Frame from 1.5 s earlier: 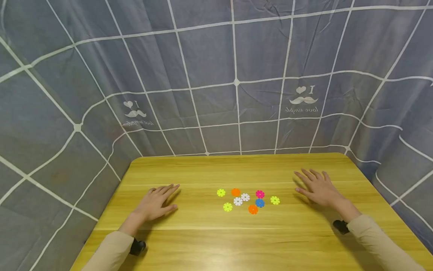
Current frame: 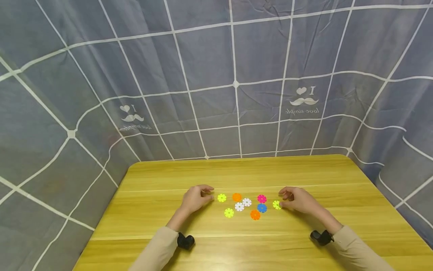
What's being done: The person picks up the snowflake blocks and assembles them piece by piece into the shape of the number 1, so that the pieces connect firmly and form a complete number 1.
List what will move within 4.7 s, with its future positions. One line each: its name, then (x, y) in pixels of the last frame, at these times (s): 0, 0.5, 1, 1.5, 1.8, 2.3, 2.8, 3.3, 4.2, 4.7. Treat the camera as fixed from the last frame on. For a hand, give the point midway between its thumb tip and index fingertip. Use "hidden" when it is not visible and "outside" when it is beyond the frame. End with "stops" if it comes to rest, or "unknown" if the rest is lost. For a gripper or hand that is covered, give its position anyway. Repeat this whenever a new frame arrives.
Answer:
yellow snowflake block: (222, 198) (223, 198) (222, 197) (223, 196) (224, 193) (225, 190) (229, 188) (233, 188) (236, 190) (238, 191)
yellow snowflake block: (277, 205) (277, 204) (277, 203) (278, 202) (278, 202) (268, 196) (255, 189) (244, 186) (242, 188) (242, 189)
left hand: (212, 194) (220, 195) (221, 198) (223, 196) (223, 193) (223, 190) (226, 187) (230, 187) (233, 189) (234, 190)
right hand: (277, 201) (275, 205) (276, 207) (276, 204) (276, 201) (269, 196) (254, 189) (244, 186) stops

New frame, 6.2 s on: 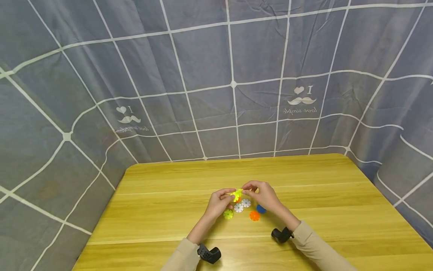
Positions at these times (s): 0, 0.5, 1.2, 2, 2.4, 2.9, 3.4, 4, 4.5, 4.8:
yellow snowflake block: (235, 196) (232, 196) (229, 199) (225, 203) (224, 202) hidden hidden hidden hidden hidden
yellow snowflake block: (239, 193) (238, 193) (237, 194) (228, 195) (226, 196) (230, 196) (232, 198) stops
pink snowflake block: (260, 199) (260, 199) (260, 199) (260, 199) (260, 199) (261, 198) (261, 199) (260, 198) (257, 194) (255, 192)
right hand: (240, 191) (239, 192) (240, 192) (257, 199) (261, 198) (260, 199) (260, 200) (260, 200) (257, 194) (254, 192)

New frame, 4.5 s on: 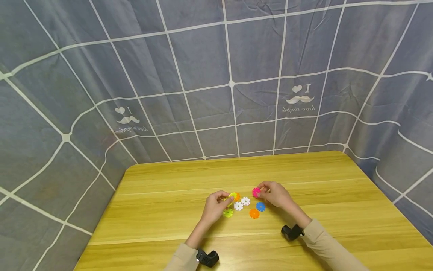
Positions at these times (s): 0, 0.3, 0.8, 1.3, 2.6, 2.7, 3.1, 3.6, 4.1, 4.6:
pink snowflake block: (256, 193) (254, 191) (247, 191) (243, 190) (240, 191) (240, 190) (240, 191) (241, 194) (240, 193) (235, 194)
right hand: (256, 193) (253, 190) (246, 188) (242, 188) (240, 189) (240, 188) (240, 189) (241, 191) (245, 191) (258, 203)

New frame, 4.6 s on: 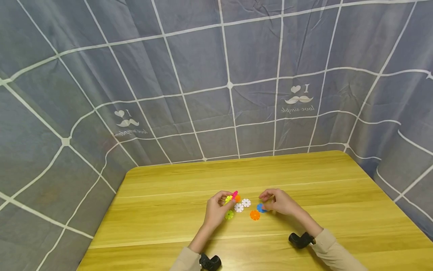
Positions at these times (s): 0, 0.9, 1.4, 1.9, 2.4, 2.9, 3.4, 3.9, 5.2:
blue snowflake block: (261, 209) (261, 209) (260, 209) (261, 208) (255, 198) (247, 191) (243, 190) (242, 193) (243, 197)
right hand: (258, 204) (260, 210) (257, 210) (258, 206) (253, 196) (246, 190) (242, 187) (242, 190) (241, 194)

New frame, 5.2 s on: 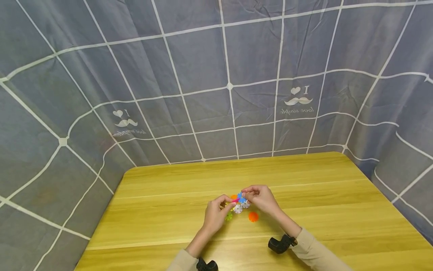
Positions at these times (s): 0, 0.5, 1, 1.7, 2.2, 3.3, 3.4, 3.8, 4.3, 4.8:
pink snowflake block: (235, 201) (236, 202) (236, 201) (232, 201) (229, 203) (226, 203) (226, 203) (223, 203) (217, 202) (213, 203)
blue snowflake block: (242, 198) (243, 199) (243, 199) (239, 200) (235, 199) (231, 200) (231, 200) (228, 201) (224, 198) (220, 199)
left hand: (234, 204) (235, 204) (239, 203) (235, 203) (233, 202) (231, 203) (231, 203) (228, 203) (222, 202) (218, 203)
right hand: (240, 195) (241, 196) (242, 195) (244, 195) (254, 202) (258, 219) (257, 219) (252, 217) stops

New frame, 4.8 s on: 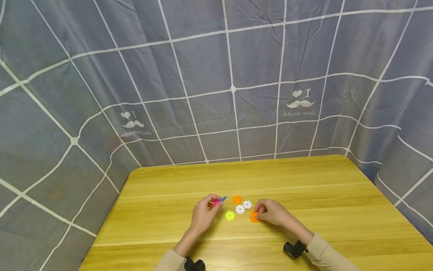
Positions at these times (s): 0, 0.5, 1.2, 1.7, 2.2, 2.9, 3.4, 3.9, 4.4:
pink snowflake block: (216, 202) (218, 202) (222, 201) stops
blue snowflake block: (223, 199) (225, 198) (229, 197) (231, 197) (231, 197) (233, 197) (234, 196) (230, 196) (230, 197)
orange snowflake block: (255, 217) (252, 211) (242, 192) (239, 192) (238, 193) (239, 192) (240, 192) (237, 192) (236, 193)
left hand: (221, 202) (223, 201) (227, 200) (230, 200) stops
right hand: (254, 217) (250, 210) (242, 192) (238, 190) stops

